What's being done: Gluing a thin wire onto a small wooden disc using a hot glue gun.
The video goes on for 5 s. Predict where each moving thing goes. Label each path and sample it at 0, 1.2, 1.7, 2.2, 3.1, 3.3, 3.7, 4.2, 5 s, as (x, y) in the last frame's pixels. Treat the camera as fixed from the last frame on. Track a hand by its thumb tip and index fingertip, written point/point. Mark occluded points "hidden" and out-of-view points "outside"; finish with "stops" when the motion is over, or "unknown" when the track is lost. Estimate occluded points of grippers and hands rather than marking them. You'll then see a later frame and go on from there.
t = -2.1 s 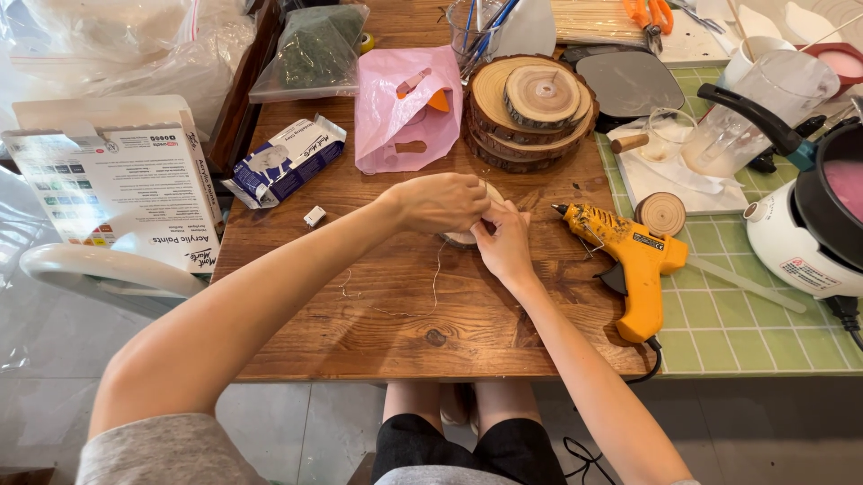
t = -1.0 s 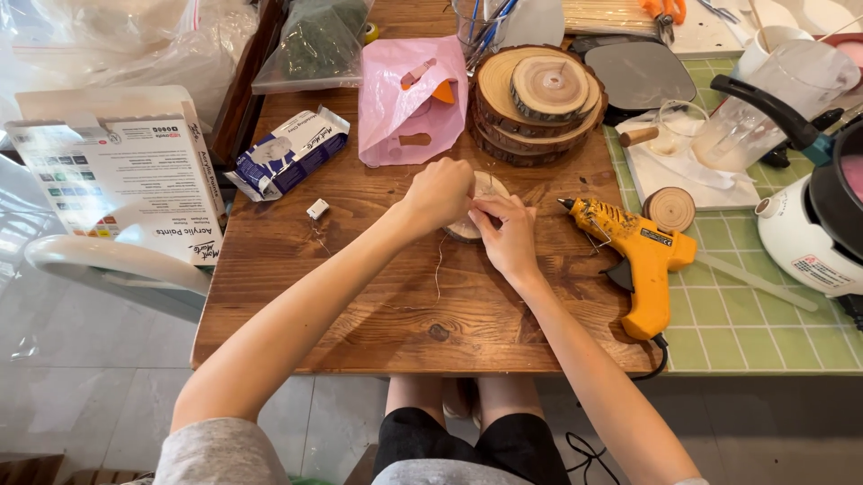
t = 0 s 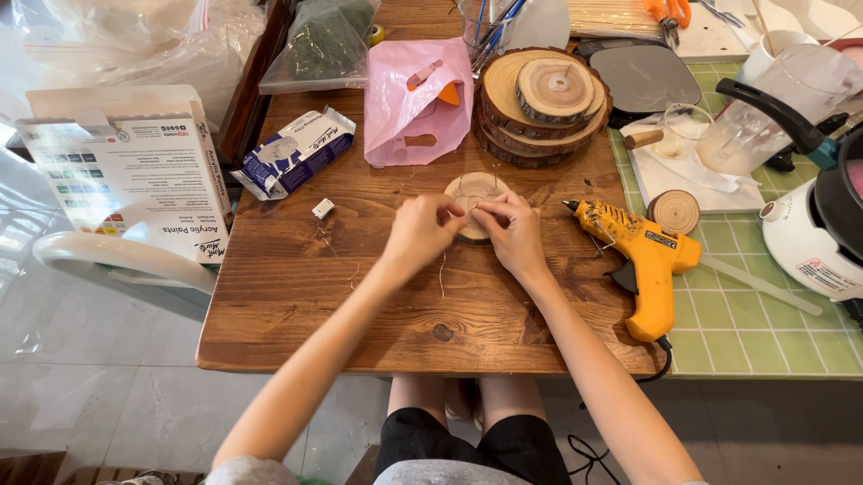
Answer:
left hand: (463, 220)/(458, 216) (467, 228)/(471, 219) (462, 229)/(471, 219) (465, 232)/(473, 219) (466, 221)/(460, 207) (463, 199)/(468, 193) (472, 212)/(482, 200) (468, 211)/(470, 208) (485, 201)/(481, 194)
right hand: (474, 213)/(476, 203) (476, 213)/(477, 206) (504, 212)/(507, 207) (479, 213)/(480, 208) stops

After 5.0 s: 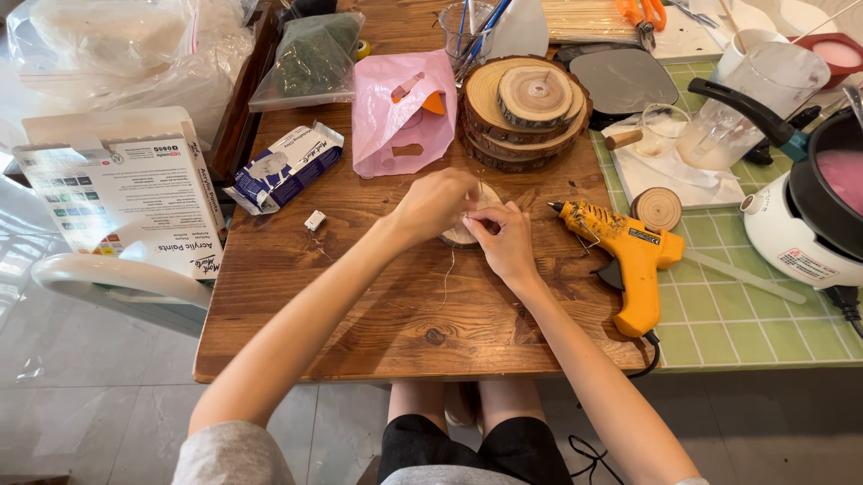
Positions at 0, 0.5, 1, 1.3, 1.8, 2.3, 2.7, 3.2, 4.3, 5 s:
thin wire string light with white battery box: (457, 234) (463, 222) (465, 220) (459, 217) (457, 232) (465, 224) (465, 218) stops
left hand: (473, 206)/(468, 199) (464, 214)/(459, 214) (464, 218)/(458, 217) (459, 216)/(454, 216) (457, 215)/(452, 213) (459, 213)/(454, 212) stops
right hand: (465, 221)/(468, 220) (465, 222)/(466, 216) (466, 224)/(468, 216) (487, 228)/(490, 223) (462, 250)/(468, 223) (476, 225)/(475, 223) (476, 229)/(473, 224) (474, 221)/(470, 217) (476, 231)/(470, 220) (481, 235)/(475, 226)

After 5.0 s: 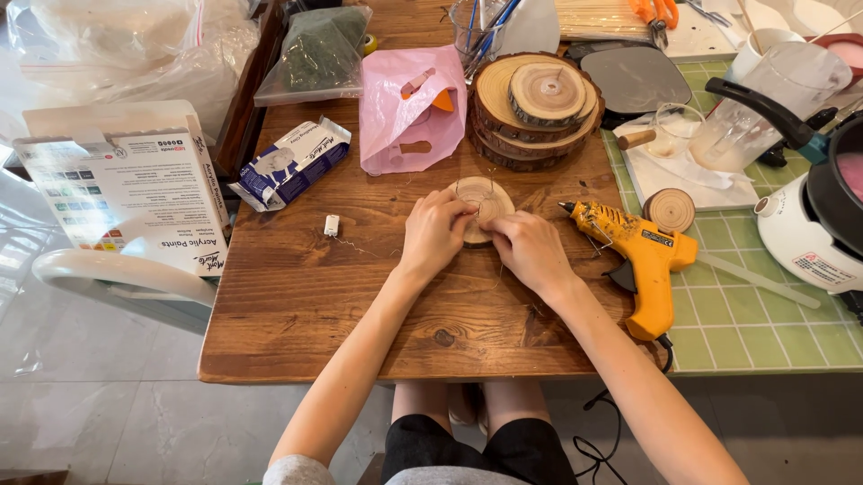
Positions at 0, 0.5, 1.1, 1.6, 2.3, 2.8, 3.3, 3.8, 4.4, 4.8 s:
left hand: (470, 215)/(472, 210) (480, 215)/(466, 213) (478, 211)/(465, 215) (475, 212)/(469, 216) (477, 218)/(473, 223) (467, 209)/(485, 196) (464, 213)/(471, 208) (465, 213)/(463, 212) (474, 218)/(474, 213) (472, 216)/(471, 209)

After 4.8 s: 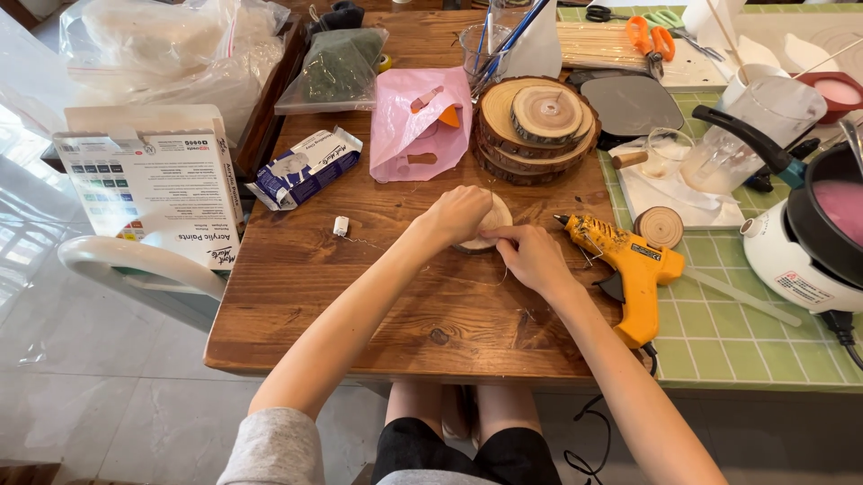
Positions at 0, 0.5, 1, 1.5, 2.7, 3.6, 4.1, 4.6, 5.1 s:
left hand: (472, 221)/(472, 215) (445, 226)/(457, 224) (448, 265)/(431, 258) (473, 228)/(483, 219) (473, 224)/(476, 218) (475, 221)/(479, 220) (479, 225)/(479, 225) stops
right hand: (501, 242)/(486, 235) (502, 240)/(485, 232) (503, 241)/(487, 231) (500, 242)/(486, 233) (502, 240)/(486, 229) (502, 240)/(505, 229) (514, 242)/(509, 235) (512, 234)/(499, 226) (514, 240)/(497, 230)

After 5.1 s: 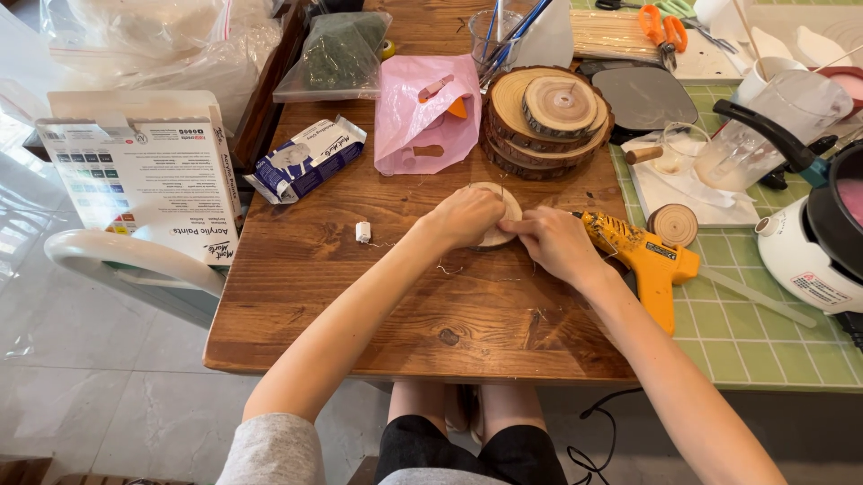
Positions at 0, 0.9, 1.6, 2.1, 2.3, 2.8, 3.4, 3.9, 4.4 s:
left hand: (488, 221)/(489, 220) (480, 216)/(478, 215) (482, 219)/(489, 207) (476, 221)/(479, 218) (485, 218)/(493, 207) (522, 194)/(513, 190) (485, 79)/(497, 66) (468, 235)/(472, 227) (489, 264)/(494, 242)

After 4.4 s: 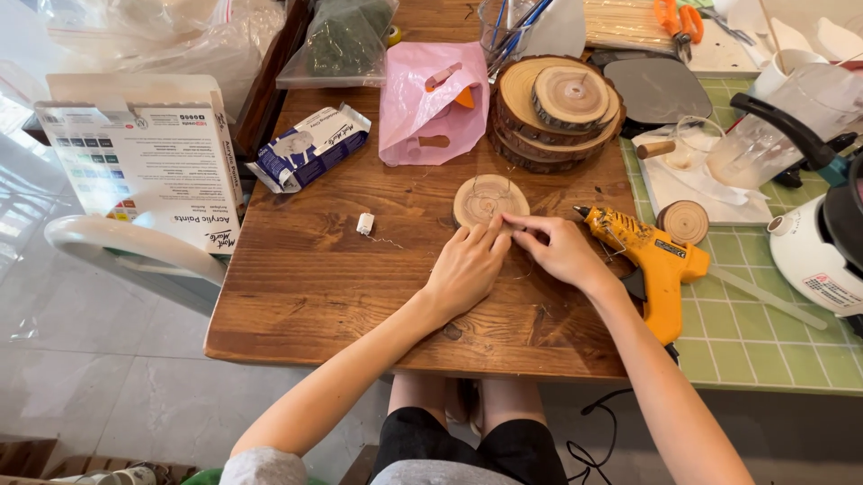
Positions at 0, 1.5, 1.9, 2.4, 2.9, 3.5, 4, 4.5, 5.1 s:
yellow hot glue gun: (658, 259) (653, 249) (634, 113) (397, 239) (421, 239) (421, 235) (420, 232) (418, 235) (437, 238)
left hand: (492, 260)/(498, 237) (652, 299)/(657, 236) (674, 176)/(618, 127) (421, 303)/(417, 250) (434, 289)/(432, 249) (434, 282)/(431, 248) (432, 278)/(428, 245) (433, 285)/(431, 248) (448, 284)/(442, 248)
right hand: (517, 239)/(507, 218) (502, 234)/(509, 216) (502, 231)/(513, 209) (494, 238)/(511, 213) stops

